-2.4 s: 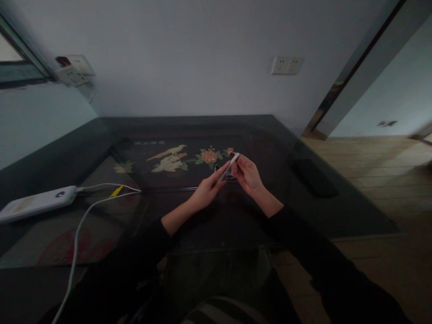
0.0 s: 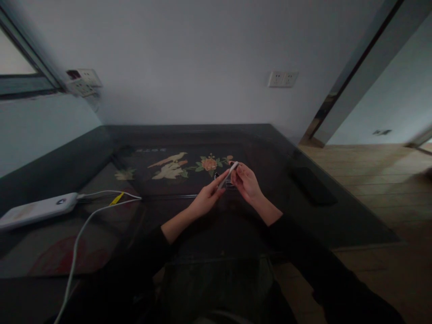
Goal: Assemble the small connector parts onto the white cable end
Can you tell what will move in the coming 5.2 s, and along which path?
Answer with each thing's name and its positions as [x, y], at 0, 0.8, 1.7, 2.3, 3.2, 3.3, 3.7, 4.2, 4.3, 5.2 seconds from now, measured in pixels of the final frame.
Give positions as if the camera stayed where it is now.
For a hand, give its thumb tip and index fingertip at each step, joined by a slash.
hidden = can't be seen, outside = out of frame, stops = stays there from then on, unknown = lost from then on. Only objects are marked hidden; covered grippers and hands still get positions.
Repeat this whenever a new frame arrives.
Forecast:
white toothbrush: [222, 184] [221, 184] [210, 185] [203, 186] stops
razor blade cartridge: [234, 163] [233, 163] [231, 163] [228, 166] [226, 167] [227, 167] [224, 172] [224, 171] [224, 171] [230, 175]
right hand: [237, 166]/[230, 164] [235, 166]/[230, 165] [233, 166]/[228, 167] [230, 168]/[227, 169] [226, 170]/[225, 170] [227, 170]/[226, 169] [222, 176]/[223, 174] [225, 172]/[224, 175] [225, 172]/[225, 177] [232, 174]/[234, 177]

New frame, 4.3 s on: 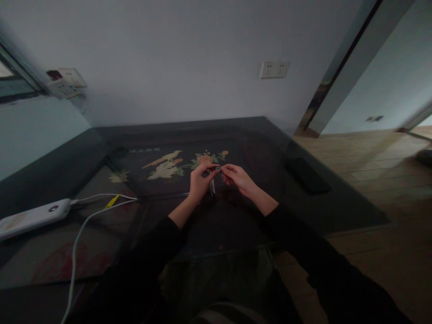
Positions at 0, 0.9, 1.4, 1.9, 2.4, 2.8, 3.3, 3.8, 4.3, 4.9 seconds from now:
razor blade cartridge: [219, 167] [226, 170] [226, 174] [227, 175] [227, 176] [227, 176] hidden hidden hidden hidden
left hand: [218, 170]/[219, 166] [216, 175]/[220, 172] [217, 179]/[222, 178] [218, 180]/[222, 179] [218, 180]/[222, 179] [218, 180]/[222, 178] [220, 181]/[223, 180] stops
right hand: [220, 167]/[221, 172] [227, 169]/[230, 172] [228, 173]/[229, 175] [228, 174]/[229, 174] [229, 178]/[229, 171] [229, 184]/[228, 174] [224, 189]/[226, 179] stops

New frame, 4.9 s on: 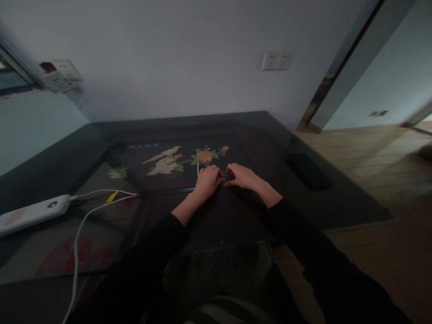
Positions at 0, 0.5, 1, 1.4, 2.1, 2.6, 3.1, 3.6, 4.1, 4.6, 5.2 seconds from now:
razor blade cartridge: [223, 176] [225, 174] [223, 166] [222, 170] [221, 170] [220, 164] [209, 161] [206, 158] stops
black and silver razor handle: [213, 181] [213, 181] [213, 181] [213, 181] [213, 181] [213, 181] [213, 181] [212, 178] [216, 172] [223, 158] [228, 159]
left hand: [222, 179]/[222, 177] [222, 175]/[221, 173] [222, 169]/[221, 170] [222, 173]/[221, 175] [222, 172]/[220, 174] [219, 161]/[223, 167] [211, 157]/[212, 158] [209, 161]/[206, 155] [211, 162]/[207, 156] [209, 161]/[207, 155] [211, 161]/[211, 154]
right hand: [224, 186]/[227, 175] [229, 181]/[230, 171] [224, 170]/[222, 160] [223, 173]/[221, 171] [223, 173]/[222, 172] [222, 164]/[223, 163] [222, 163]/[222, 162] [207, 179]/[211, 170] [213, 175]/[213, 166] [221, 160]/[222, 151] [225, 161]/[222, 163]

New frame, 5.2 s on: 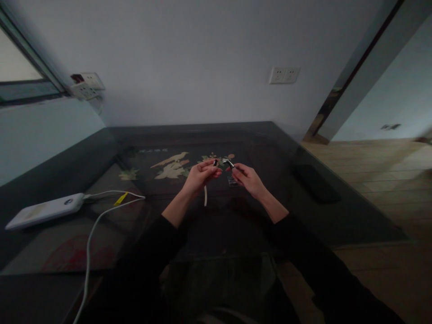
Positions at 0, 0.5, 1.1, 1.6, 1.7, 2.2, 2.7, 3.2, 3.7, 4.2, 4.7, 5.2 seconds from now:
left hand: [218, 168]/[217, 162] [221, 172]/[220, 159] [223, 175]/[222, 160] stops

